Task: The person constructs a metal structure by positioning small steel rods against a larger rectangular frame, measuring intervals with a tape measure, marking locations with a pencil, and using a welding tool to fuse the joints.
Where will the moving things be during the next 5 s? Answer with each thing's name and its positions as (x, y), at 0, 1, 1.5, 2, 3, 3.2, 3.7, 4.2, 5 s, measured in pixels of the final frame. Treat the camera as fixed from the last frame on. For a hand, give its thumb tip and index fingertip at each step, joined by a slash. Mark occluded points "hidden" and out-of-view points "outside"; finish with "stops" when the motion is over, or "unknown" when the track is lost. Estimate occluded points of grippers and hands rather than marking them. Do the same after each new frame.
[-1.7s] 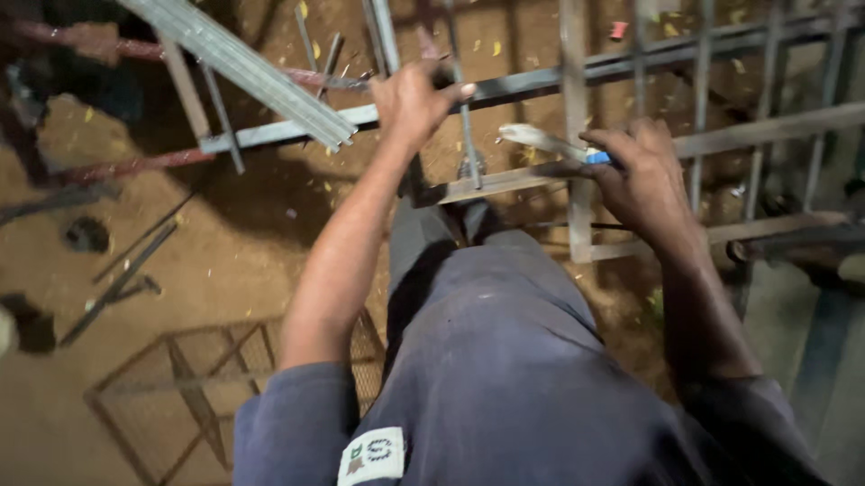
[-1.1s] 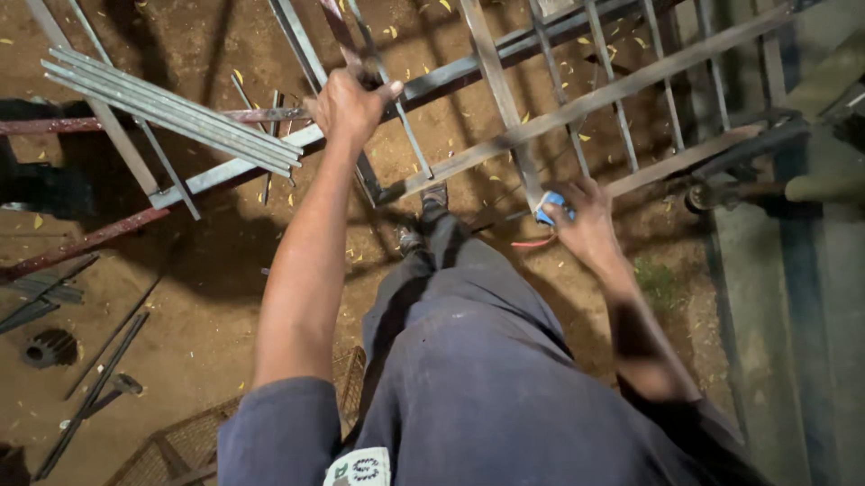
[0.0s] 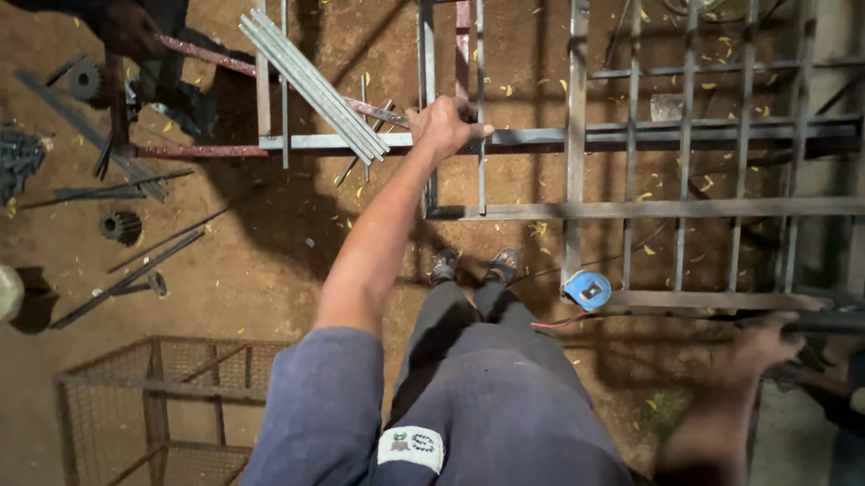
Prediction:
welding electrode holder: (811, 323) (611, 377) (615, 390) (614, 387) (611, 386) (607, 384) (602, 383) (604, 382) (610, 377)
left hand: (491, 132)/(473, 116) (489, 131)/(469, 107) (485, 127)/(467, 105) (482, 127)/(467, 109) (483, 127)/(463, 113) (481, 129)/(463, 112) (474, 125)/(462, 118) stops
right hand: (800, 294)/(824, 306) (566, 404)/(641, 350) (577, 425)/(635, 360) (576, 420)/(632, 357) (574, 423)/(624, 360) (573, 418)/(624, 354) (563, 419)/(608, 352) (563, 418)/(605, 350) (573, 413)/(611, 345)

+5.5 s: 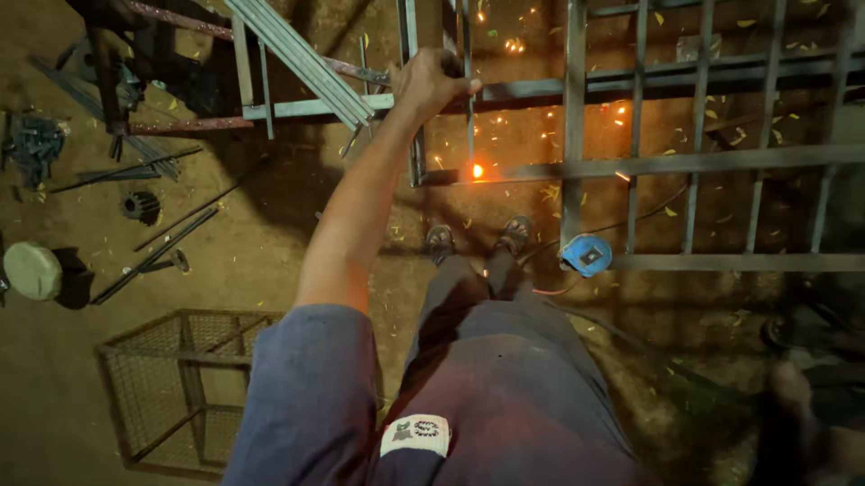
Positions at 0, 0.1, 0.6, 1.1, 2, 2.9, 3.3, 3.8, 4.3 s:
blue tape measure: (587, 254) (587, 254) (587, 254) (587, 254) (587, 254) (587, 254) (587, 254) (591, 282) (588, 292)
welding electrode holder: (797, 378) (805, 371) (779, 335) (793, 315) (856, 311) (785, 324) (807, 328) (837, 333) outside
short steel rod: hidden hidden hidden hidden hidden hidden (297, 101) (318, 126) (492, 107)
left hand: (479, 85)/(458, 75) (480, 88)/(458, 72) (477, 96)/(457, 78) (476, 106)/(455, 76) (475, 124)/(453, 93) (309, 103)/(302, 114) (312, 97)/(309, 109) (305, 105)/(302, 98) (494, 116)/(497, 73)
right hand: (751, 372)/(844, 365) (799, 372)/outside (803, 332)/(858, 345) (803, 303)/(847, 314) (845, 304)/outside (778, 303)/(808, 312) (692, 299)/(728, 307) (579, 281)/(612, 280) (564, 296)/(607, 271)

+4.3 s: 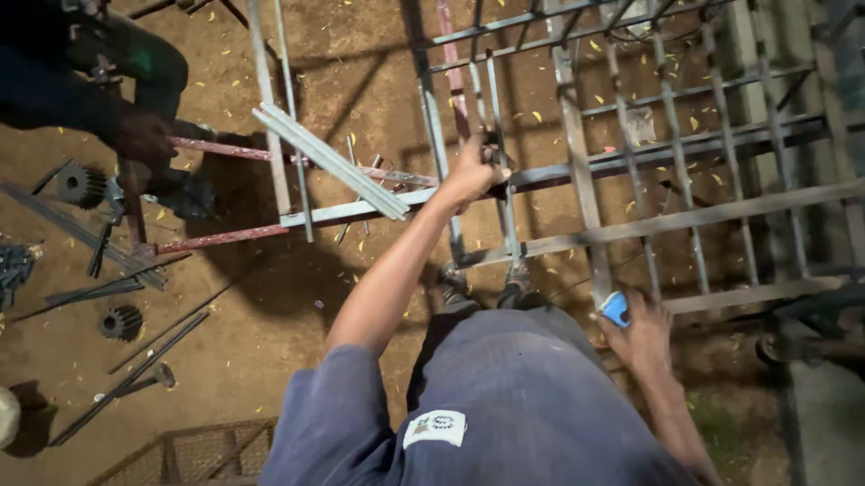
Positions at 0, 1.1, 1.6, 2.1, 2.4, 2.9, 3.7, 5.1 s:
blue tape measure: (615, 309) (617, 214) (605, 177) (587, 159) stops
short steel rod: (500, 169) (515, 156) (527, 160) (530, 170) (531, 167) stops
left hand: (504, 175)/(498, 143) (519, 148)/(510, 138) (532, 154)/(518, 153) (532, 163)/(521, 157) (533, 159)/(521, 157) stops
right hand: (594, 318)/(624, 287) (592, 239)/(600, 203) (577, 197)/(588, 155) (522, 87)/(508, 86) (515, 83)/(508, 83) stops

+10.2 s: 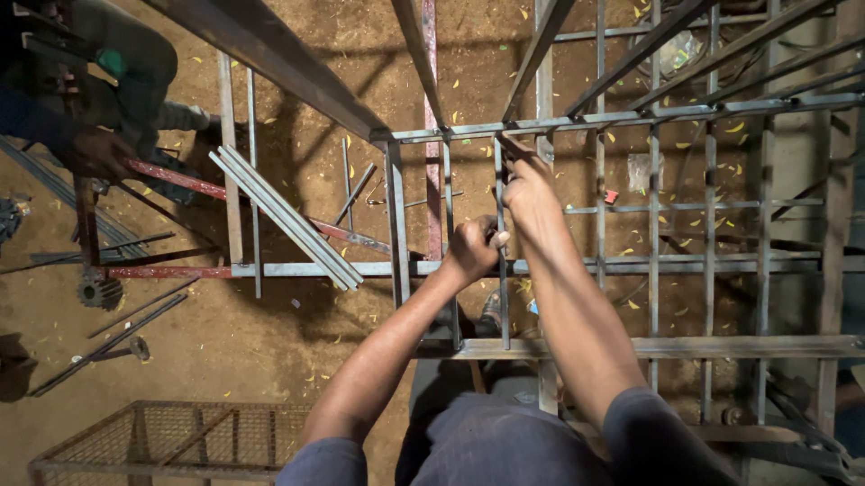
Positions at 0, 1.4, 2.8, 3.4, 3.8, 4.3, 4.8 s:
welding electrode holder: (800, 455) (800, 455) (800, 455) (800, 455) (800, 455) (792, 453) outside
short steel rod: (501, 243) (496, 237) (497, 235) (503, 241) (465, 231) (488, 237) (490, 239)
left hand: (504, 231)/(500, 225) (501, 226)/(496, 220) (502, 223)/(494, 221) (505, 228)/(499, 222) (490, 220)/(488, 213) (493, 228)/(493, 227) (495, 227)/(492, 226)
right hand: (518, 157)/(511, 137) (509, 138)/(502, 134) (512, 134)/(508, 137) (594, 247)/(597, 226) (703, 454)/(705, 463) (785, 428)/(807, 440) (811, 464)/outside

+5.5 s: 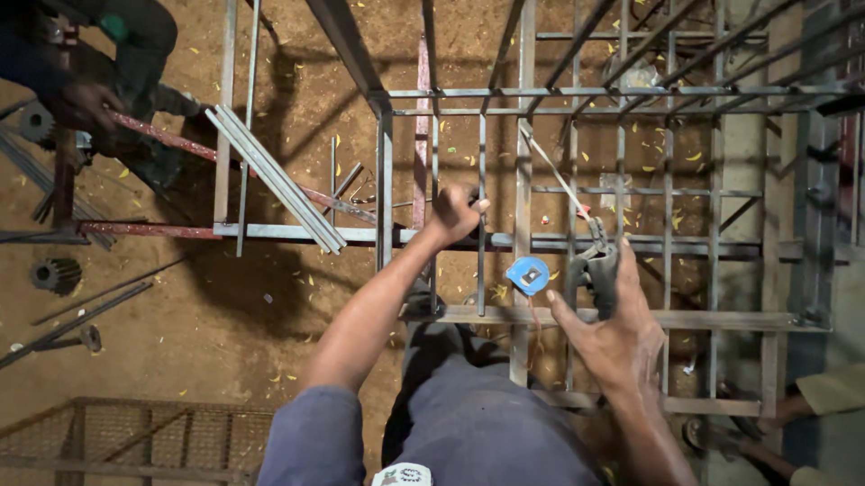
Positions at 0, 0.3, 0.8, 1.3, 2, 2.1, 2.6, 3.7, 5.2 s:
welding electrode holder: (597, 274) (594, 274) (594, 273) (595, 272) (597, 266) (596, 266) (596, 258) (595, 257) (614, 253)
right hand: (552, 301)/(631, 238) (551, 305)/(618, 242) (554, 302)/(594, 259) (554, 299)/(628, 234) (556, 294)/(629, 229) (556, 294)/(630, 229) (548, 277)/(619, 225) (548, 279)/(610, 229) (561, 271)/(620, 223)

